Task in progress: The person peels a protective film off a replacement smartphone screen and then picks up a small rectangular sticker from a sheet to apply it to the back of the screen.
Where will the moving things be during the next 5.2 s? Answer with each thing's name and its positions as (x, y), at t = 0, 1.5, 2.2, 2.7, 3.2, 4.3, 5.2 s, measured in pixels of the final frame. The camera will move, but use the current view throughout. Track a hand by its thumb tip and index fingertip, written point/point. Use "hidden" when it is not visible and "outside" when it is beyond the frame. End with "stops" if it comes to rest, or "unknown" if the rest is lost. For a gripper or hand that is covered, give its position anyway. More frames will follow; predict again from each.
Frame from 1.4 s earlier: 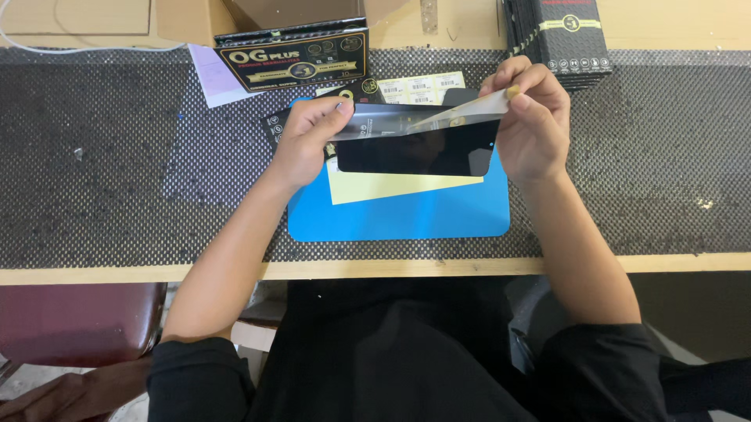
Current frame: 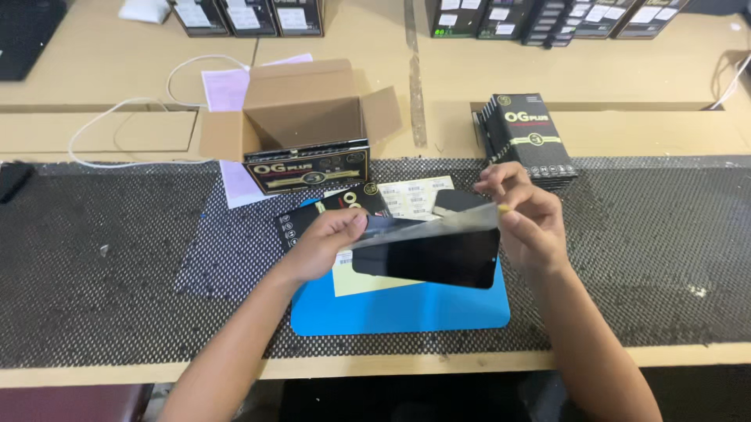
replacement smartphone screen: (425, 251) (405, 180) (407, 168) (407, 168) (409, 177) (416, 202) (406, 225)
left hand: (360, 218)/(365, 239) (376, 221)/(373, 198) (361, 235)/(356, 195) (365, 231)/(360, 193) (381, 226)/(374, 195) (382, 225)/(384, 210) (348, 199)/(355, 212)
right hand: (504, 217)/(503, 216) (494, 181)/(492, 184) (511, 190)/(508, 188) (506, 190)/(502, 192) (502, 182)/(500, 187) (493, 180)/(492, 183) (483, 197)/(483, 200)

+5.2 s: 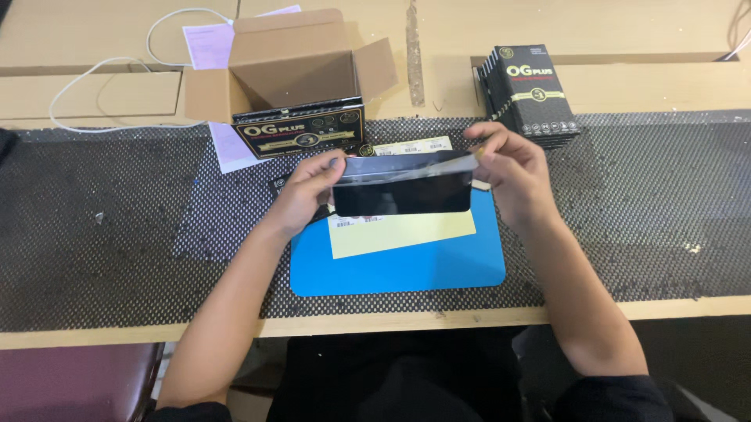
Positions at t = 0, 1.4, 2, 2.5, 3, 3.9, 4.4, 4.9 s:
replacement smartphone screen: (404, 188) (406, 145) (404, 128) (414, 144) (419, 156) (399, 208) stops
black squeegee with felt edge: (481, 182) (481, 182) hidden hidden hidden (452, 165) (446, 192) (398, 261)
flat black OG Plus package: (307, 184) (307, 184) (307, 184) (307, 184) (329, 186) (275, 207) stops
left hand: (344, 162)/(352, 175) (346, 152)/(366, 154) (379, 183)/(383, 170) (391, 204)/(388, 155) (372, 194)/(368, 154) (405, 176)/(406, 151) (411, 168)/(403, 157) (413, 161)/(409, 154)
right hand: (483, 156)/(483, 160) (488, 138)/(486, 141) (449, 158)/(434, 126) (449, 159)/(436, 127) (444, 165)/(430, 146) (451, 176)/(464, 147) (455, 198)/(452, 193) (415, 275)/(399, 263)

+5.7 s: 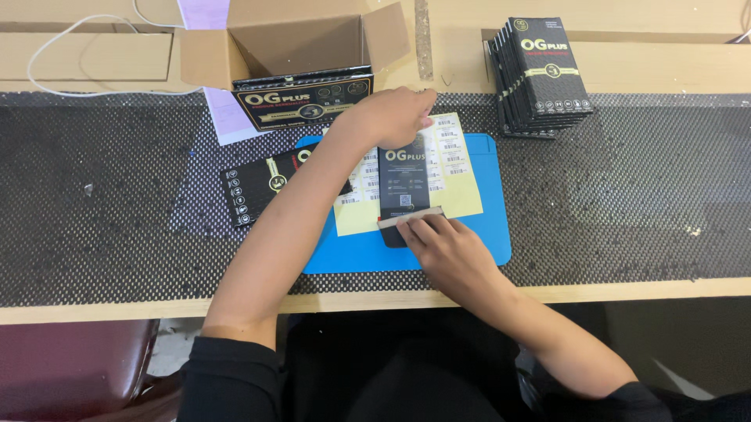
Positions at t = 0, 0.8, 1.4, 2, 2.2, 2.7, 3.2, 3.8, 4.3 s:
replacement smartphone screen: (404, 182) (403, 187) (405, 185) (398, 172) (389, 147) (405, 111) (441, 93) (457, 92) (443, 99)
black squeegee with felt edge: (408, 226) (394, 135) (453, 146) (492, 135) stops
left hand: (430, 124)/(420, 122) (385, 133)/(380, 140) (393, 168)/(382, 160) (400, 144)/(399, 179) (375, 132)/(388, 128) (431, 196)/(418, 134) (437, 183)/(443, 179) (427, 184)/(455, 192) (435, 190)/(441, 180)
right hand: (422, 238)/(408, 228) (411, 150)/(402, 146) (455, 152)/(452, 134) (439, 159)/(408, 126) (435, 156)/(435, 108) (441, 158)/(425, 165) (445, 145)/(437, 143) (459, 153)/(450, 150) (444, 160)/(435, 150)

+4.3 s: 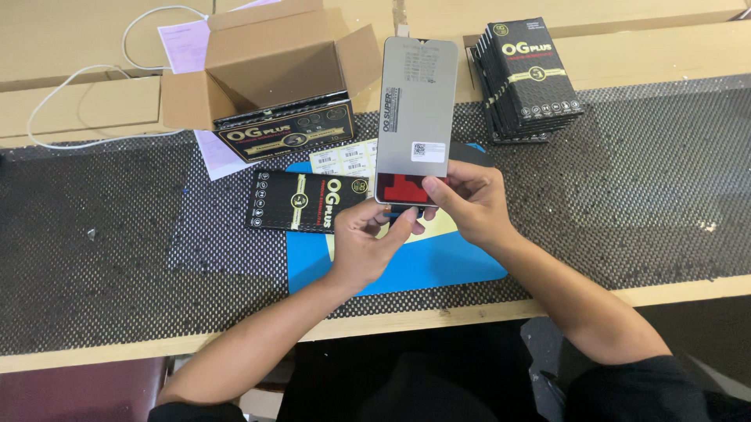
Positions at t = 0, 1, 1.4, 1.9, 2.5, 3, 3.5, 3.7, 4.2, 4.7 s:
replacement smartphone screen: (417, 122) (420, 120) (412, 124) (430, 106) (476, 72) (426, 108) (419, 116) (412, 128) (395, 188) (394, 200)
left hand: (416, 215)/(422, 204) (387, 204)/(418, 207) (415, 214)/(419, 203) (414, 208)/(437, 221) (445, 261)/(445, 244) (436, 278)/(428, 267) (431, 272)/(422, 260) (426, 243)/(432, 214) (408, 225)/(402, 212) (407, 231)/(405, 218)
right hand: (425, 181)/(417, 171) (427, 178)/(417, 166) (423, 183)/(414, 169) (446, 163)/(434, 156) (490, 116)/(476, 108) (443, 147)/(433, 148) (437, 153)/(427, 159) (430, 152)/(417, 152) (424, 191)/(409, 212) (423, 189)/(409, 225)

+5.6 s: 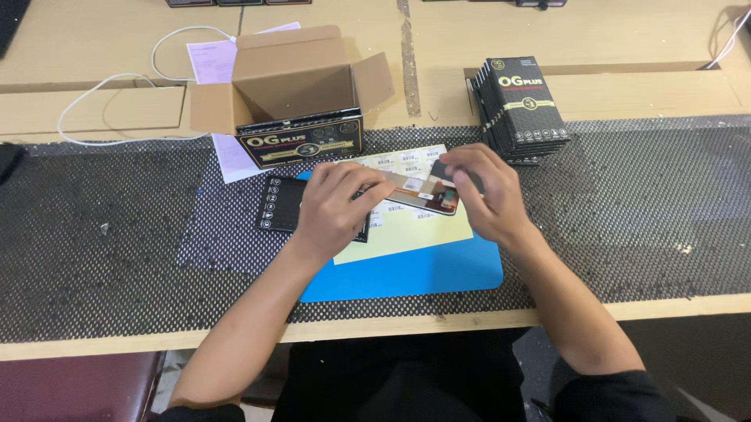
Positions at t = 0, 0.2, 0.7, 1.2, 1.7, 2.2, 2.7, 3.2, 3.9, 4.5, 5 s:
replacement smartphone screen: (397, 188) (397, 183) (408, 173) (403, 171) (405, 173) (403, 213) (417, 231) (417, 231) (416, 229) (443, 196) (443, 190)
left hand: (382, 185)/(391, 191) (378, 181)/(394, 180) (374, 170)/(365, 165) (355, 162)/(353, 177) (358, 163)/(355, 180) (406, 220)/(397, 233) (428, 241)/(417, 242) (426, 240)/(419, 246) (429, 246)/(410, 225) (376, 185)/(380, 193) (370, 184)/(383, 193)
right hand: (460, 169)/(440, 157) (441, 200)/(422, 187) (455, 162)/(449, 171) (458, 163)/(452, 170) (457, 164)/(450, 171) (424, 187)/(423, 190) (399, 211)/(401, 207) (403, 211)/(404, 208) (413, 223)/(414, 226) (475, 193)/(477, 185) (474, 186)/(468, 176)

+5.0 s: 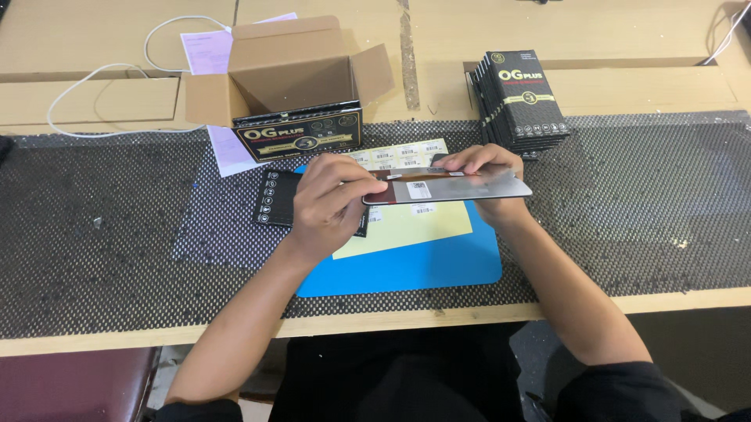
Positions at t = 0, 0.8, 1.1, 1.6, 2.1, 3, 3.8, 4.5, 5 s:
replacement smartphone screen: (444, 185) (442, 217) (428, 203) (381, 158) stops
left hand: (371, 179)/(383, 188) (363, 168)/(413, 196) (388, 197)/(404, 195) (347, 162)/(364, 166) (352, 162)/(370, 165) (352, 163)/(372, 166) (353, 161)/(372, 165) (357, 163)/(374, 164) (358, 159)/(373, 167)
right hand: (475, 181)/(469, 172) (460, 196)/(462, 186) (439, 196)/(442, 183) (418, 220)/(405, 197) (412, 218)/(403, 199) (411, 218)/(403, 203) (410, 218)/(401, 204) (414, 226)/(405, 203) (451, 175)/(451, 159)

